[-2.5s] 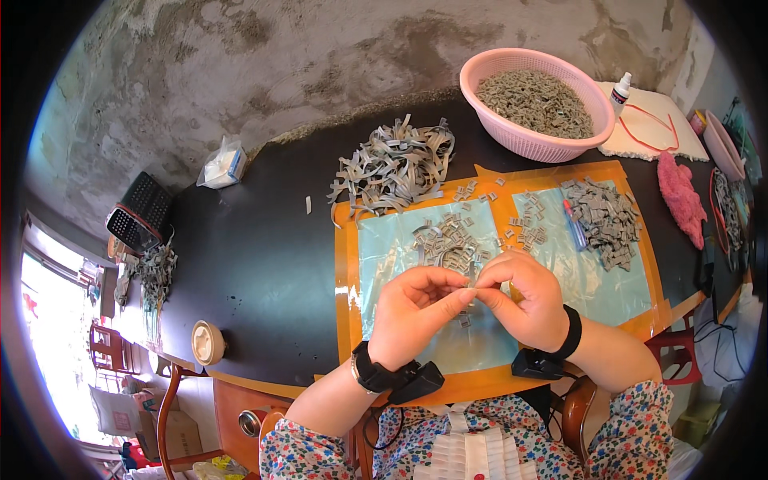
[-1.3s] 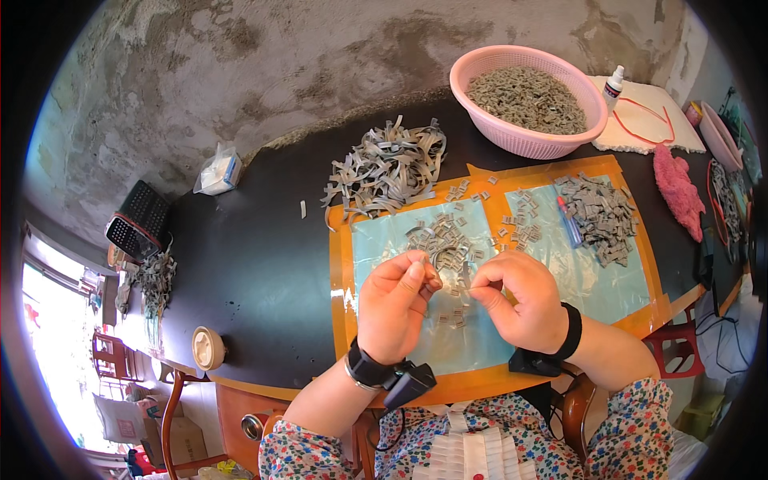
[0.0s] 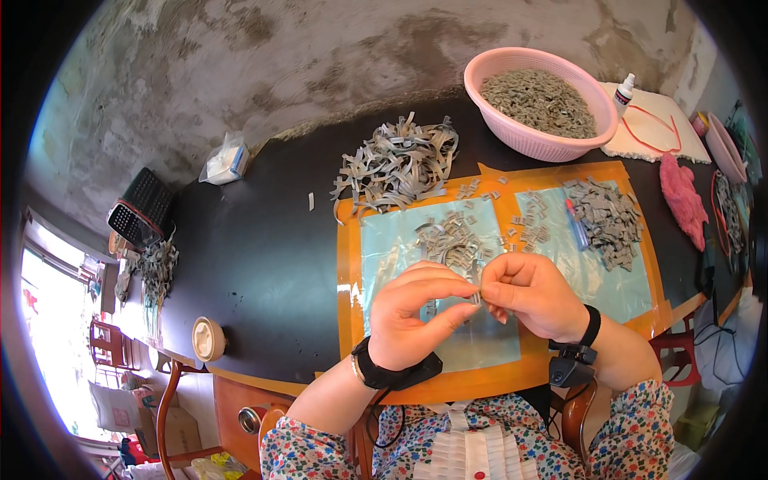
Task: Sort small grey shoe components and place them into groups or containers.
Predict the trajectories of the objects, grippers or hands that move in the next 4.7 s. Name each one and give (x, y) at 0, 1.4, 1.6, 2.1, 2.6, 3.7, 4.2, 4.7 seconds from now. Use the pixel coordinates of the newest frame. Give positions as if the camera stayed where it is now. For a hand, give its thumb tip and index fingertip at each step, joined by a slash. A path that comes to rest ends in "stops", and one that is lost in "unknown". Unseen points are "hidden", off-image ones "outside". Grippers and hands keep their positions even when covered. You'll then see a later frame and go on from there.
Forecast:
short grey fabric strap: (479, 286) (488, 297) (483, 297) (481, 301) (483, 297) (479, 293) (475, 288) (476, 295)
right hand: (489, 289)/(484, 293) (511, 289)/(499, 289) (496, 292)/(495, 294) (494, 303)/(494, 300) (487, 300)/(489, 295) (491, 289)/(489, 288) stops

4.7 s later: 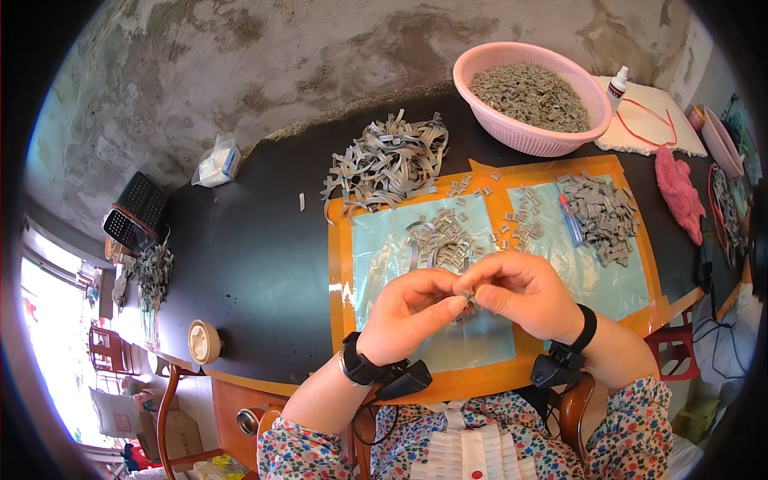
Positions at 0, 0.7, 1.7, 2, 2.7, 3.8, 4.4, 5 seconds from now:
short grey fabric strap: (467, 294) (473, 295) (471, 311) (464, 304) (463, 291) (466, 295) (471, 294) (474, 293)
small metal buckle: (464, 296) (464, 294) (485, 310) (470, 304) (474, 292) stops
left hand: (456, 304)/(466, 290) (454, 300)/(470, 296) (466, 322)/(468, 309) (462, 313)/(463, 300) (463, 305)/(464, 284) (463, 307)/(462, 291) (457, 293)/(471, 286) (458, 291)/(469, 295)
right hand: (483, 287)/(471, 280) (486, 289)/(485, 287) (497, 314)/(494, 312) (479, 310)/(481, 301) (486, 292)/(485, 292) (481, 300)/(483, 294) (483, 298)/(487, 293) (485, 300)/(490, 294)

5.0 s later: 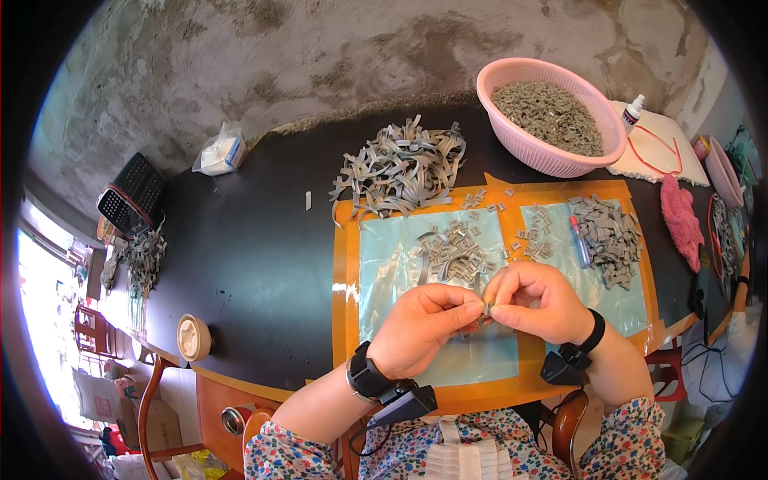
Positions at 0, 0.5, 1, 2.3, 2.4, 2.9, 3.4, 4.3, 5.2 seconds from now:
short grey fabric strap: (487, 310) (488, 314) (490, 314) (483, 299) (483, 299) (480, 295) (479, 295) (479, 308) (479, 302)
small metal buckle: (486, 311) (486, 314) (489, 314) (479, 298) (480, 298) (479, 295) (478, 295) (478, 308) (478, 302)
left hand: (471, 306)/(481, 311) (474, 313)/(481, 315) (469, 316)/(474, 311) (469, 308)/(472, 305) (467, 306)/(470, 305) (466, 303)/(469, 303) (463, 302)/(465, 297) stops
right hand: (499, 317)/(504, 311) (496, 322)/(500, 314) (498, 323)/(494, 301) (491, 308)/(497, 293) (492, 309)/(497, 290) (495, 303)/(485, 295) (492, 302)/(490, 300) (485, 315)/(488, 308) (483, 310)/(487, 298)

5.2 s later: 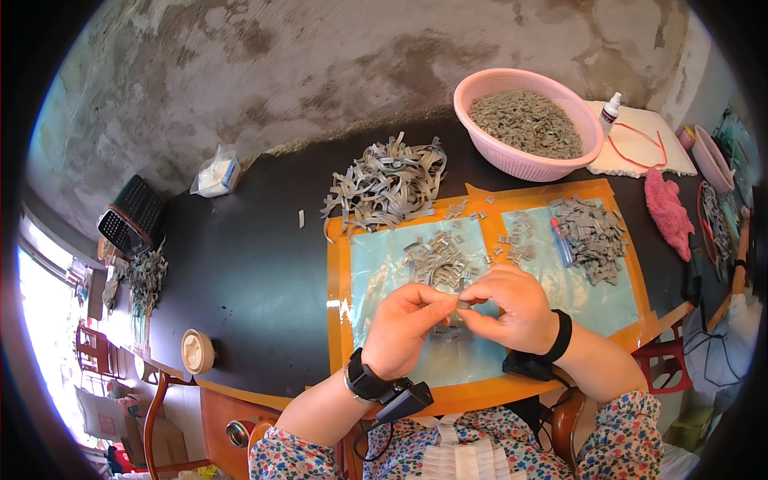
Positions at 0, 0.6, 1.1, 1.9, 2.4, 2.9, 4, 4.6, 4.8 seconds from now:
short grey fabric strap: hidden hidden hidden hidden (448, 264) (447, 278) (457, 288) stops
left hand: (445, 302)/(448, 305) (404, 261)/(403, 254) (391, 262)/(386, 246) (423, 290)/(421, 274) (416, 279)/(414, 274) (436, 289)/(442, 289) (443, 293)/(449, 285) (443, 297)/(445, 286) (447, 301)/(449, 286)
right hand: (468, 313)/(470, 301) (578, 242)/(583, 234) (474, 250)/(470, 242) (431, 218)/(423, 212) (463, 262)/(453, 255) (469, 286)/(458, 277) (461, 297)/(462, 294) stops

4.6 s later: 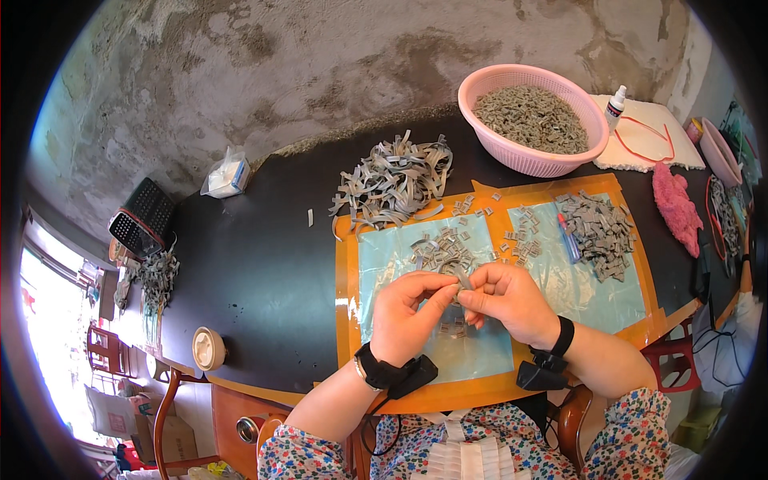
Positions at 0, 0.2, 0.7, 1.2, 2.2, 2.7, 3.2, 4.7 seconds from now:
left hand: (449, 293)/(451, 282) (452, 297)/(455, 282) (451, 299)/(453, 284) (454, 306)/(456, 290) (454, 310)/(459, 293) (454, 306)/(459, 289) (453, 297)/(454, 284) (457, 307)/(463, 287)
right hand: (465, 295)/(467, 297) (467, 295)/(466, 294) (469, 300)/(465, 297) (472, 294)/(469, 301) (475, 289)/(474, 302) (472, 289)/(471, 301) (474, 291)/(470, 301) (472, 307)/(463, 318)

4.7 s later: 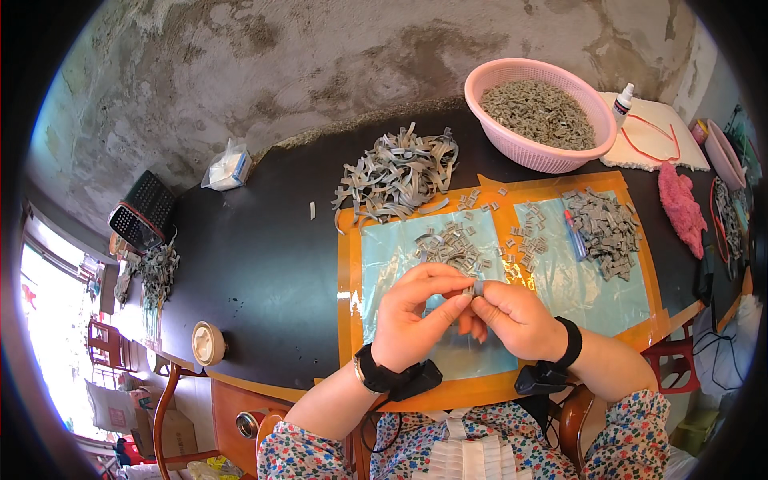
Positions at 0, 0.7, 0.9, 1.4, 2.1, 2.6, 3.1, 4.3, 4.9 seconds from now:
short grey fabric strap: (478, 288) (471, 301) (472, 307) (474, 294) (478, 298) (474, 305) (472, 302) (474, 296) (477, 292)
small metal buckle: (469, 292) (465, 301) (469, 307) (471, 303) (467, 298) (467, 299) (469, 301) (462, 298) (464, 292)
left hand: (461, 304)/(468, 283) (457, 311)/(464, 291) (463, 320)/(469, 298) (462, 317)/(469, 296) (462, 310)/(469, 292) (459, 307)/(474, 289) (461, 307)/(476, 291) (456, 310)/(457, 294) (455, 300)/(461, 284)
right hand: (476, 304)/(466, 315) (480, 304)/(475, 320) (482, 307)/(476, 321) (487, 296)/(477, 281) (508, 286)/(492, 293) (488, 298)/(487, 302) (484, 302)/(485, 304) (490, 289)/(482, 295) (482, 296)/(476, 288)

